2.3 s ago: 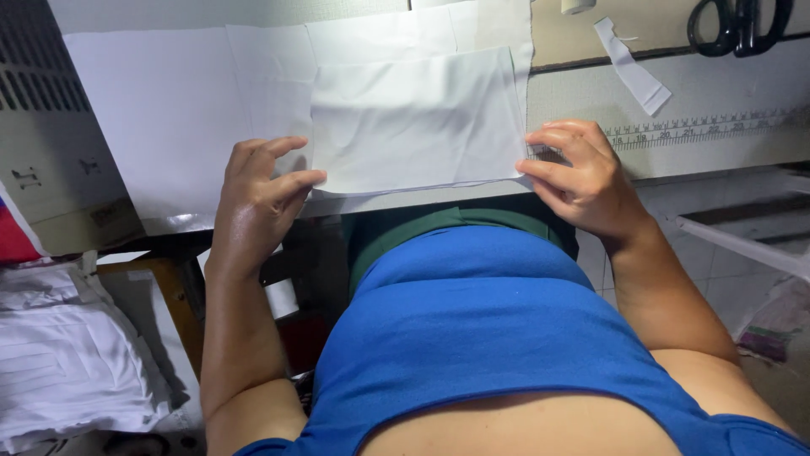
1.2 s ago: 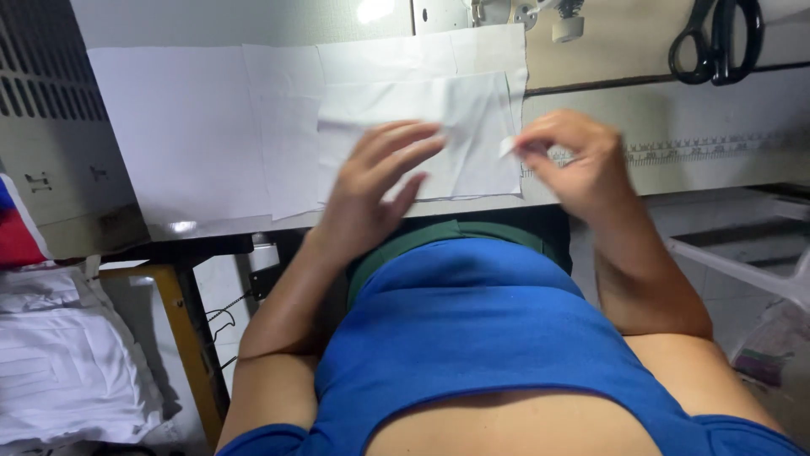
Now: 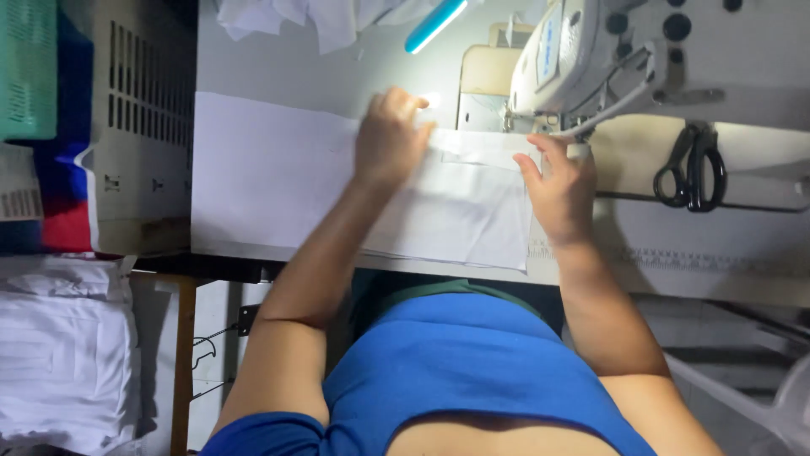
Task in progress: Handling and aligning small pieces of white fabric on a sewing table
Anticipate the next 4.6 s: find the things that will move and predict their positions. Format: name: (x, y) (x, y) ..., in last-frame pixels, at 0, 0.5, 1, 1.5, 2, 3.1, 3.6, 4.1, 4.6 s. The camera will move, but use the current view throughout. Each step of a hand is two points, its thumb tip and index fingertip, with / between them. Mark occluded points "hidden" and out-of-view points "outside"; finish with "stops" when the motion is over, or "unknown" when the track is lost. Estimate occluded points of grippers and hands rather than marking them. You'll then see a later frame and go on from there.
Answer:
white fabric piece with angled corner: hidden (296, 8) (423, 194) (519, 204) (507, 207) (465, 244) (476, 182) (478, 173) (480, 173)
left hand: (425, 124)/(425, 108) (316, 21)/(320, 11) (429, 125)/(427, 123) (498, 244)/(493, 221) (435, 221)/(436, 215) (437, 242)/(438, 233) (430, 147)/(437, 129) (431, 137)/(439, 115) (432, 136)/(440, 114)
right hand: (516, 156)/(528, 140) (536, 159)/(537, 150) (495, 237)/(513, 183) (533, 202)/(541, 196) (573, 202)/(579, 198) (518, 225)/(514, 218) (542, 158)/(541, 152) (540, 149)/(555, 149) (541, 145)/(559, 145)

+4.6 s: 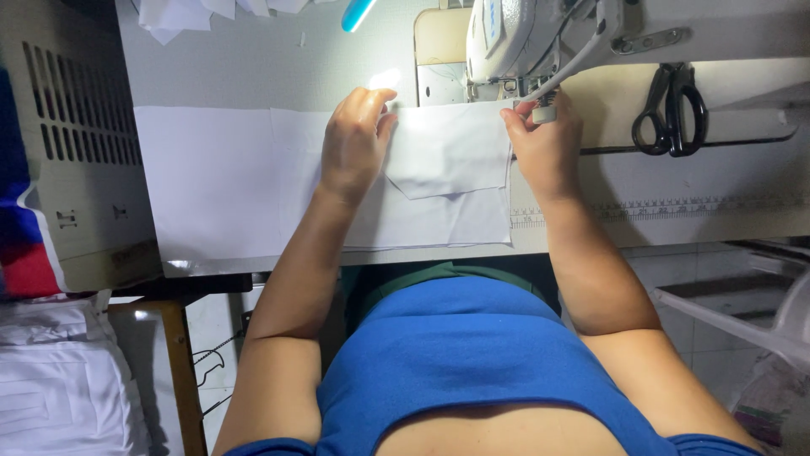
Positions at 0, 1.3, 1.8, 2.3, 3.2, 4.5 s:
white fabric piece with angled corner: (449, 151) (438, 137) stops
large white fabric piece: hidden (298, 2) outside outside outside hidden
white fabric panel: hidden hidden hidden hidden outside (447, 195)
left hand: (390, 120)/(394, 96) outside unknown
right hand: (507, 112)/(526, 110) (534, 95)/(545, 115) (539, 94)/(546, 92) (539, 87)/(543, 94) (537, 94)/(542, 100) (506, 186)/(526, 147)

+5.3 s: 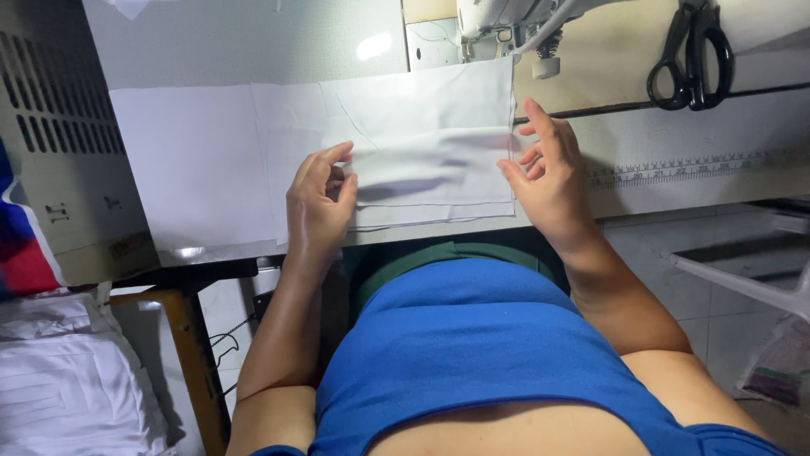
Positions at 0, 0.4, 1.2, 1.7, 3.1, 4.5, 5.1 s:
white fabric panel: (433, 167) (434, 164) (444, 161) (444, 156) (428, 186) stops
tapered white fabric panel: hidden hidden hidden hidden outside (385, 248) (415, 165)
left hand: (351, 179)/(348, 144) (356, 174)/(351, 139) (352, 171)/(355, 142) (351, 164)/(353, 134) outside (284, 193)/(364, 201) (322, 184)/(339, 171)
right hand: (506, 160)/(533, 103) (504, 132)/(515, 135) (517, 114)/(517, 116) (520, 105)/(518, 104) (561, 94)/(547, 88) (509, 194)/(499, 175) (502, 150)/(497, 145)

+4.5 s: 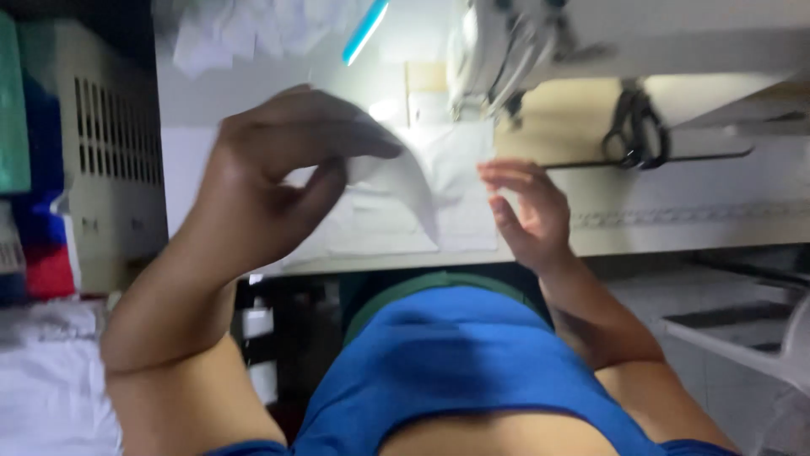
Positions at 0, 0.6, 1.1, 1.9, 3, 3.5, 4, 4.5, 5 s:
tapered white fabric panel: (399, 177) (399, 162) (418, 193) (429, 191) (382, 214) stops
white trapezoid fabric piece: hidden hidden hidden hidden hidden hidden outside (429, 266) (395, 209)
left hand: (332, 147)/(386, 150) (347, 171)/(362, 161) (352, 201)/(363, 204) (358, 217)/(375, 217) unknown
right hand: (490, 196)/(482, 183) (486, 173)/(482, 169) (497, 209)/(487, 209) (502, 228)/(491, 221) (515, 213)/(500, 206) (515, 216)/(503, 207) (502, 206)/(487, 194) (451, 275)/(452, 268) (459, 198)/(459, 190)

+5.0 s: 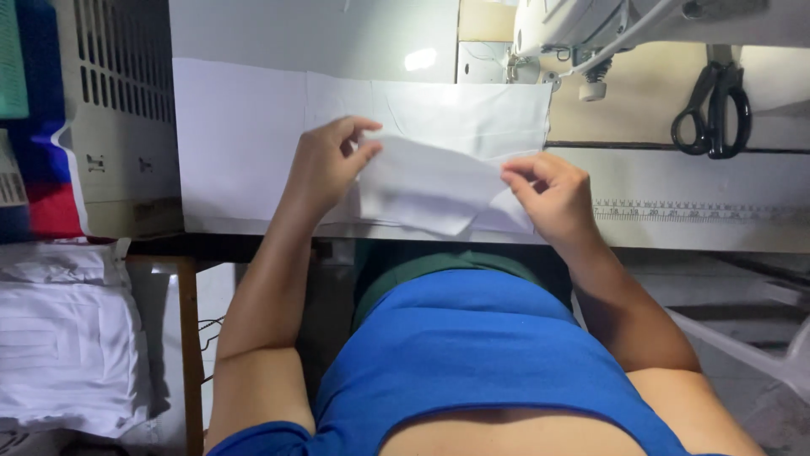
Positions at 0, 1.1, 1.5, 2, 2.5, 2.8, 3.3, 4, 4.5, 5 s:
white trapezoid fabric piece: (433, 184) (432, 134) (426, 124) stops
white trapezoid fabric piece: hidden hidden hidden outside outside (438, 136) (404, 196) (373, 183) (371, 179) (379, 184)
left hand: (383, 153)/(382, 133) (373, 107)/(358, 73) (371, 3)/outside outside outside (441, 81)/(453, 76) (324, 189)/(344, 178) (320, 142)/(324, 128) (322, 147)/(315, 127) (334, 212)/(329, 210)
right hand: (504, 176)/(504, 168) (497, 98)/(501, 90) (504, 134)/(507, 124) (554, 159)/(551, 152) (518, 159)/(509, 147) (436, 144)/(467, 68) (468, 197)/(463, 192) (437, 161)/(437, 164) (428, 158)/(428, 139) (407, 202)/(416, 211)

